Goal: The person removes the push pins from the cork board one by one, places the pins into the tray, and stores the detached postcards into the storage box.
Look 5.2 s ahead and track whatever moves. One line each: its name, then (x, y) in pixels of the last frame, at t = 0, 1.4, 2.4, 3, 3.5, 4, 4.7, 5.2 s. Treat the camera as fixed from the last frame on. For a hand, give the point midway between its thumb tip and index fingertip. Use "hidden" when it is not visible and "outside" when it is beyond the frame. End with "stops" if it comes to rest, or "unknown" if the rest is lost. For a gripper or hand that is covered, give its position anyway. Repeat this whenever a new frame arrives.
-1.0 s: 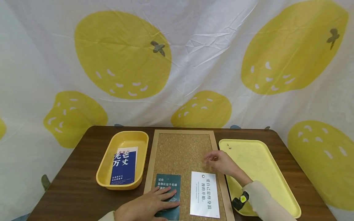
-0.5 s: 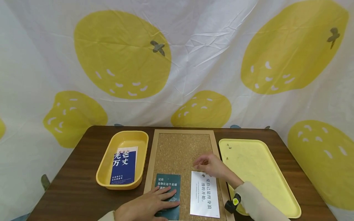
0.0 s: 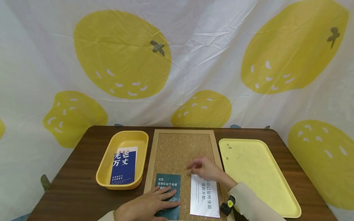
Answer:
right hand: (190, 167) (185, 171) (182, 173) (181, 173) (180, 173) (177, 173) stops

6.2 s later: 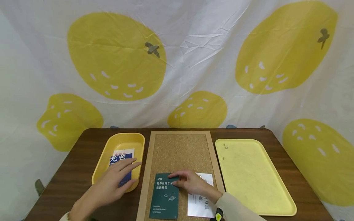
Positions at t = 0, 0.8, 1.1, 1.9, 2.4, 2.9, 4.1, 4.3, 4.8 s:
dark green postcard: (165, 195) (165, 196) (165, 196) (165, 196) (164, 195) (165, 195) (164, 194) (164, 192) (161, 184)
left hand: (143, 169) (123, 159) (115, 156) (109, 157) (111, 158) (113, 160) stops
right hand: (173, 177) (173, 177) (173, 177) (173, 176) (173, 176) (173, 176) (171, 174) (171, 172) (169, 165)

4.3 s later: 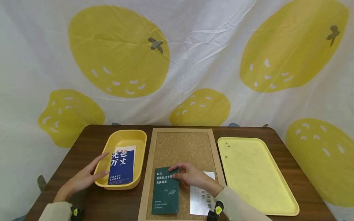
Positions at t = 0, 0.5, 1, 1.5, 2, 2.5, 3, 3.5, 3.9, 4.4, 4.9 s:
dark green postcard: (166, 190) (163, 182) (158, 177) (150, 171) (142, 165) (136, 162) (131, 162) (128, 162) (125, 164) (123, 165) (123, 165)
right hand: (173, 170) (171, 164) (165, 158) (159, 153) (152, 148) (146, 145) (142, 145) (139, 146) (136, 147) stops

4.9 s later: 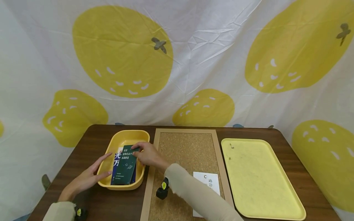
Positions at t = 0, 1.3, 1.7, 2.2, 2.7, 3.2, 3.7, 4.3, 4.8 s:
right hand: (137, 149) (136, 149) (137, 149) (137, 149) (138, 149) (137, 150) (140, 150) (148, 151) (156, 152)

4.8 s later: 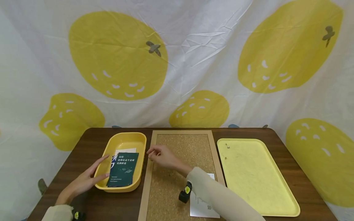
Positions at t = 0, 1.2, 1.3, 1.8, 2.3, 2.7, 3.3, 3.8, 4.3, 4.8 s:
right hand: (153, 153) (172, 155) (174, 155) (186, 156) (198, 160) (202, 165) (203, 169) (203, 171) stops

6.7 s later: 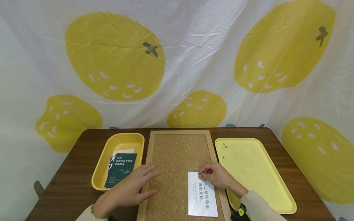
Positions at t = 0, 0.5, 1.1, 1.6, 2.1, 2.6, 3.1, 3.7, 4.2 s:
left hand: (163, 177) (177, 190) (192, 202) (198, 207) stops

